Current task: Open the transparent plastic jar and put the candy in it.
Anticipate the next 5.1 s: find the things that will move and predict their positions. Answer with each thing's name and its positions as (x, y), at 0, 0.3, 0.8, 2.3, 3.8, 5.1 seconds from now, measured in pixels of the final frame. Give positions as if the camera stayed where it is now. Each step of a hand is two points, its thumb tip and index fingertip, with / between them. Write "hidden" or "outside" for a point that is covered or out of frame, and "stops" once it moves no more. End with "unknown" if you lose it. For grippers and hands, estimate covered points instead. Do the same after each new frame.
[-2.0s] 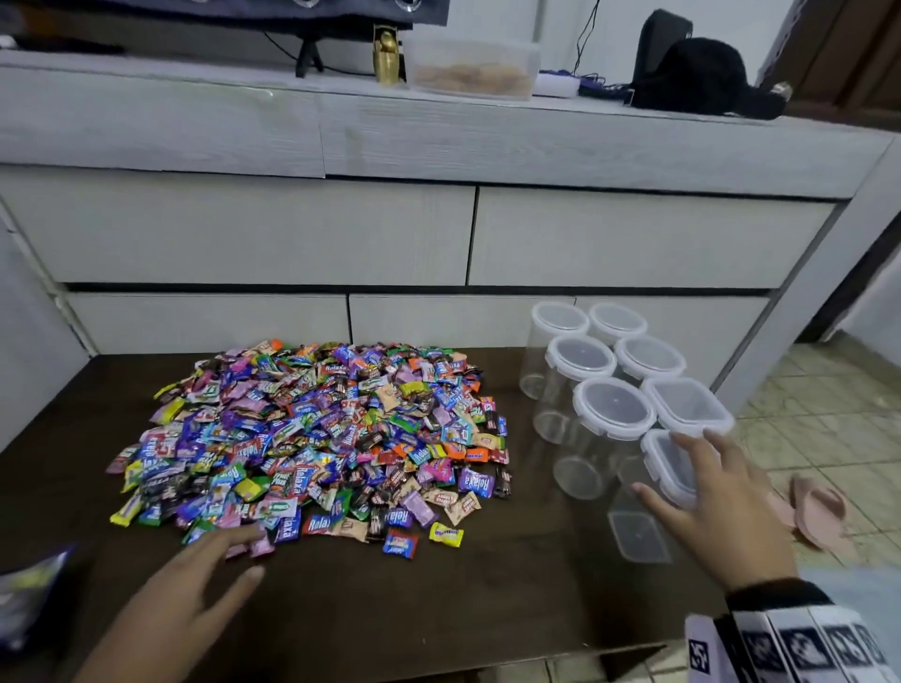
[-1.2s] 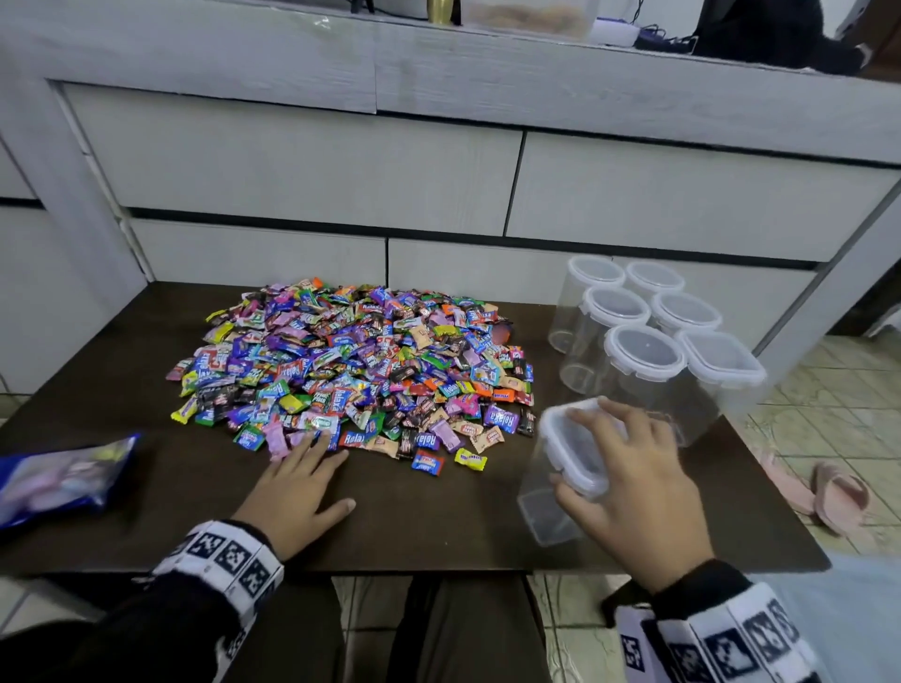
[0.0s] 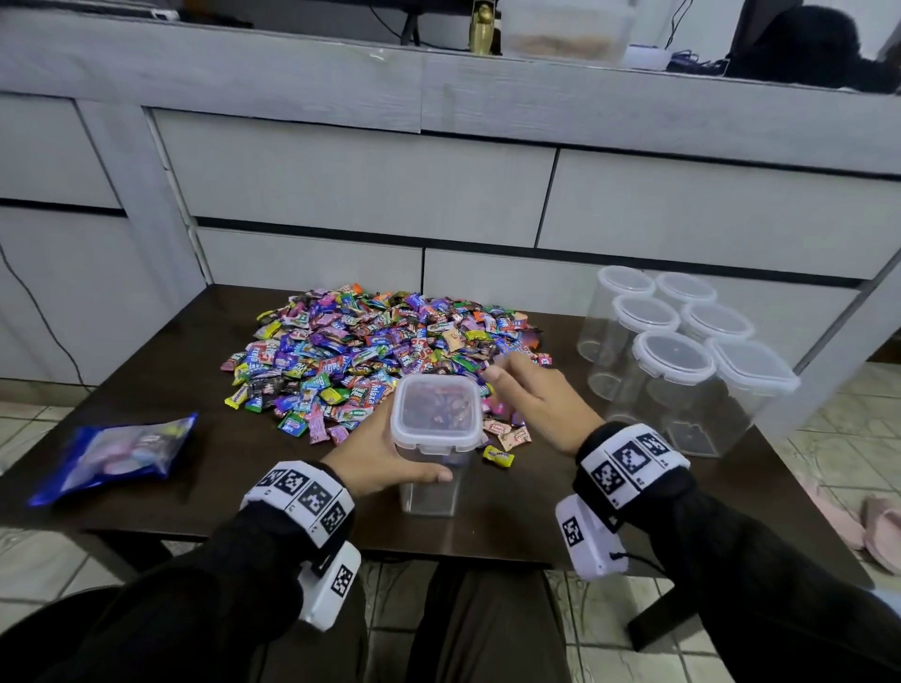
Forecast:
clear square plastic jar: (432, 463) (432, 462) (438, 464) (444, 450) (448, 457) (461, 460)
square clip-on lid: (436, 413) (437, 411) (442, 411) (450, 393) (454, 404) (459, 384)
left hand: (443, 478)/(434, 396) (438, 478)/(437, 412) (454, 480)/(439, 392) (471, 458)/(441, 386) (462, 467)/(433, 392) (491, 432)/(481, 383)
right hand: (483, 371)/(487, 384) (468, 397)/(479, 439) (474, 392)/(496, 420) (472, 424)/(467, 394) (495, 441)/(482, 407) (475, 421)/(461, 382)

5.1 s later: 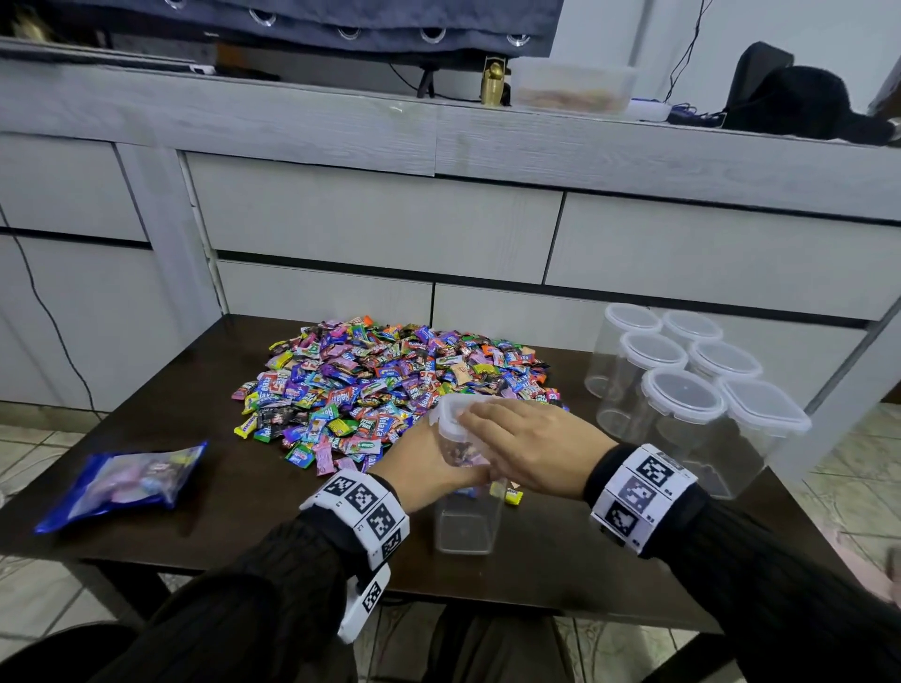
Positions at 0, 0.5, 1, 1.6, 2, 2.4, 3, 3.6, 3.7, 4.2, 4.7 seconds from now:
square clip-on lid: (469, 418) (471, 433) (651, 522) (692, 526) stops
handful of wrapped candies: hidden hidden hidden hidden hidden hidden hidden (395, 420) (396, 415) (441, 335) (490, 392)
handful of wrapped candies: hidden hidden hidden hidden hidden hidden hidden (493, 410) (495, 406) (520, 394) (522, 400)
left hand: (501, 467)/(490, 417) (493, 500)/(479, 429) (487, 509)/(460, 428) (401, 436)/(381, 405) (420, 433)/(357, 411) (423, 463)/(405, 411) (439, 458)/(409, 407) (415, 424)/(400, 416) (414, 416)/(396, 413) (464, 333)/(452, 345) (513, 398)/(506, 390)
right hand: (484, 456)/(470, 416) (453, 460)/(454, 394) (630, 540)/(639, 479) (541, 500)/(572, 440) (470, 461)/(513, 413) (462, 448)/(467, 405) (449, 457)/(457, 412) (485, 420)/(482, 399) (489, 416)/(490, 402) (502, 390)/(509, 380) (507, 408)/(510, 394)

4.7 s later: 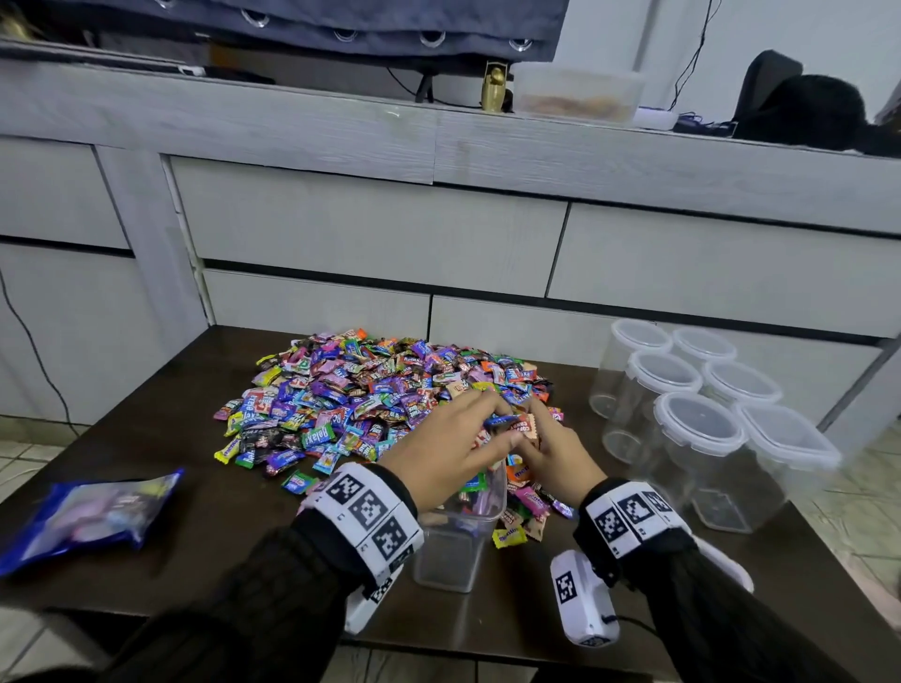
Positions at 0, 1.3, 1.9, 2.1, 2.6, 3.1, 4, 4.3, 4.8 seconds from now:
handful of wrapped candies: (493, 423) (449, 550) hidden hidden hidden hidden hidden hidden hidden
handful of wrapped candies: (527, 427) (540, 428) (462, 416) (449, 446) (458, 461) hidden hidden hidden hidden
left hand: (518, 430)/(510, 420) (506, 478)/(470, 472) (477, 535)/(462, 413) (476, 523)/(449, 404) (467, 523)/(442, 401) (393, 507)/(343, 445) (422, 500)/(408, 434) (425, 490)/(428, 445) (412, 445)/(411, 439)
right hand: (509, 435)/(513, 420) (521, 424)/(528, 411) (448, 410)/(449, 393) (437, 436)/(429, 412) (440, 438)/(437, 427) (510, 437)/(518, 413) (444, 501)/(462, 428) (448, 494)/(442, 445) (494, 449)/(486, 443)

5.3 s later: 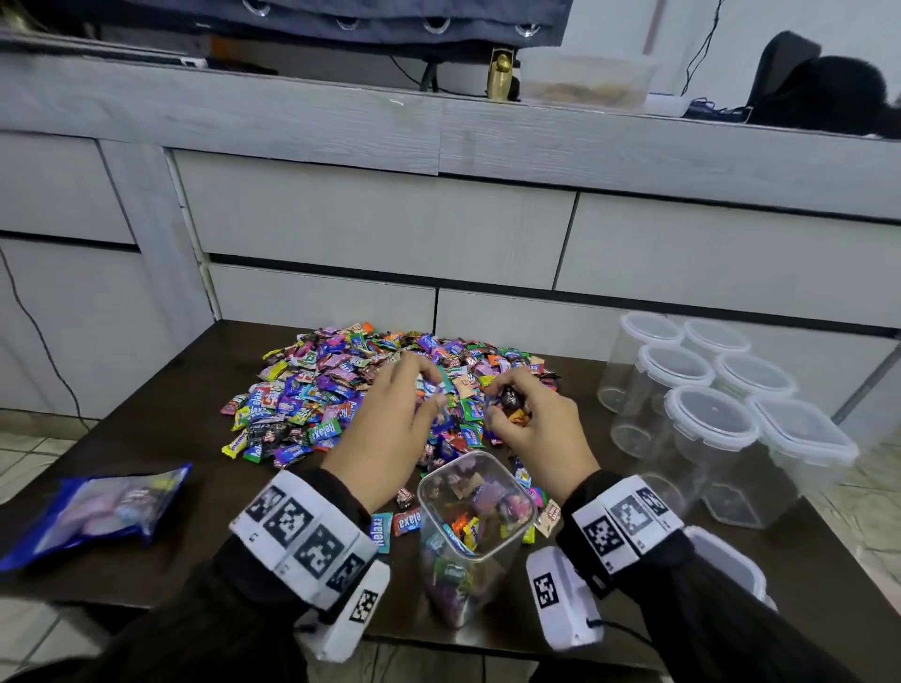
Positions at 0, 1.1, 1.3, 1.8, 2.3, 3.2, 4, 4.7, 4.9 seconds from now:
clear square plastic jar: (469, 538) (469, 538) (469, 538) (469, 538) (469, 538) (459, 516) stops
handful of wrapped candies: (425, 391) (469, 442) (470, 445) (467, 467) hidden hidden hidden hidden hidden
handful of wrapped candies: (511, 403) (550, 410) (550, 411) (555, 407) (556, 407) (465, 436) hidden hidden hidden
left hand: (440, 390)/(440, 380) (495, 443)/(494, 438) (492, 451)/(494, 444) (496, 478)/(481, 475) (497, 469)/(495, 466) (479, 525)/(460, 430) (446, 558)/(444, 423) (432, 500)/(395, 428) (434, 485)/(408, 414)
right hand: (489, 409)/(489, 400) (530, 405)/(533, 398) (530, 407)/(532, 398) (533, 403)/(538, 395) (533, 404)/(538, 396) (449, 419)/(454, 435) (521, 399)/(512, 386) (486, 473)/(489, 448) (475, 454)/(486, 416)

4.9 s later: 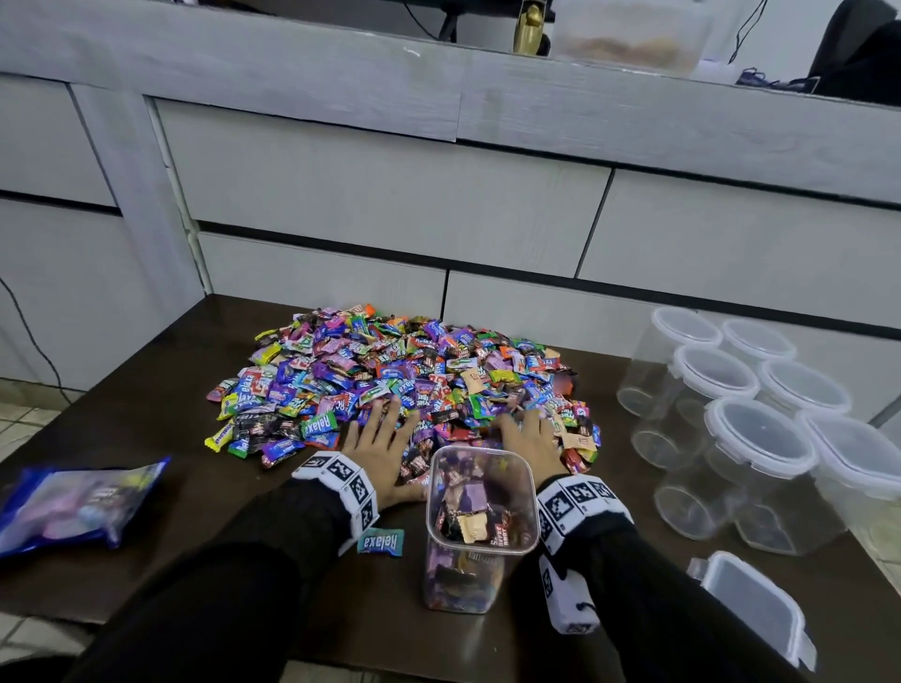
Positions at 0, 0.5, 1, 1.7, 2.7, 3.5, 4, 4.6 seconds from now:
clear square plastic jar: (474, 532) (474, 532) (474, 532) (474, 532) (474, 532) (474, 532) (474, 532) (466, 507)
handful of wrapped candies: hidden hidden (411, 427) (430, 344) (520, 447) (510, 464) (481, 470) hidden
handful of wrapped candies: hidden hidden (480, 427) (534, 412) (553, 428) (548, 427) (547, 425) (552, 400)
left hand: (437, 489)/(411, 408) (435, 468)/(436, 417) (433, 453)/(425, 417) (448, 342)/(434, 368) (537, 460)/(536, 420) (518, 472)/(516, 451) (525, 475)/(507, 465) (496, 523)/(472, 391)
right hand: (483, 457)/(496, 416) (441, 474)/(446, 416) (454, 463)/(461, 435) (526, 425)/(517, 404) (541, 442)/(525, 418) (538, 442)/(526, 417) (542, 436)/(529, 413) (548, 404)/(536, 387)

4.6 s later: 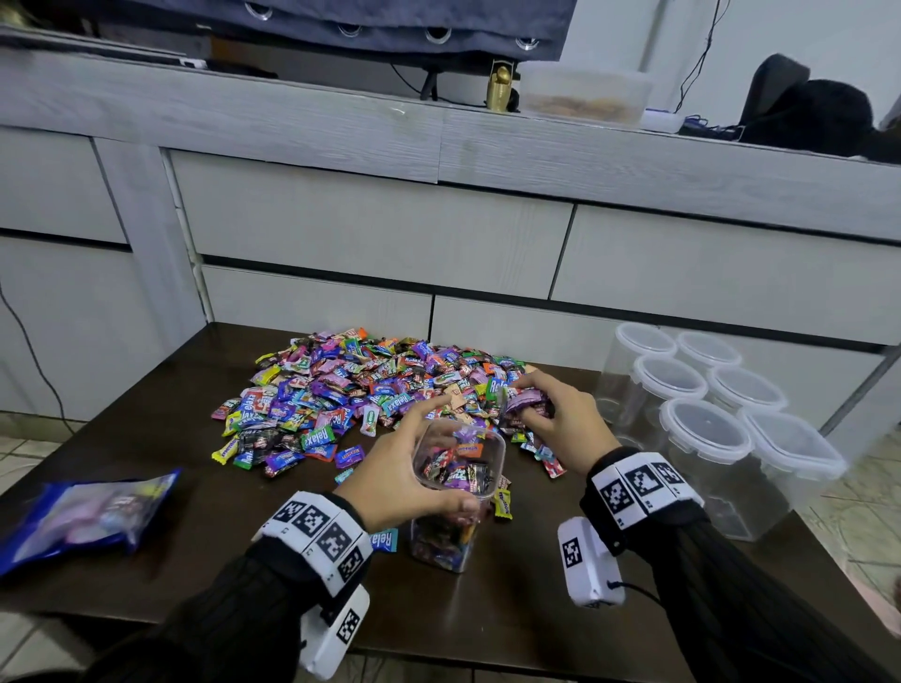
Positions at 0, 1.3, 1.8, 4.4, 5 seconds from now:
handful of wrapped candies: (525, 403) (450, 440) (454, 465) stops
left hand: (477, 505)/(455, 396) (492, 501)/(463, 417) (492, 500)/(459, 412) (482, 509)/(455, 434) (486, 510)/(454, 434)
right hand: (522, 407)/(511, 392) (440, 466)/(431, 429) (421, 417)/(432, 424) (469, 475)/(466, 459) (508, 426)/(499, 413)

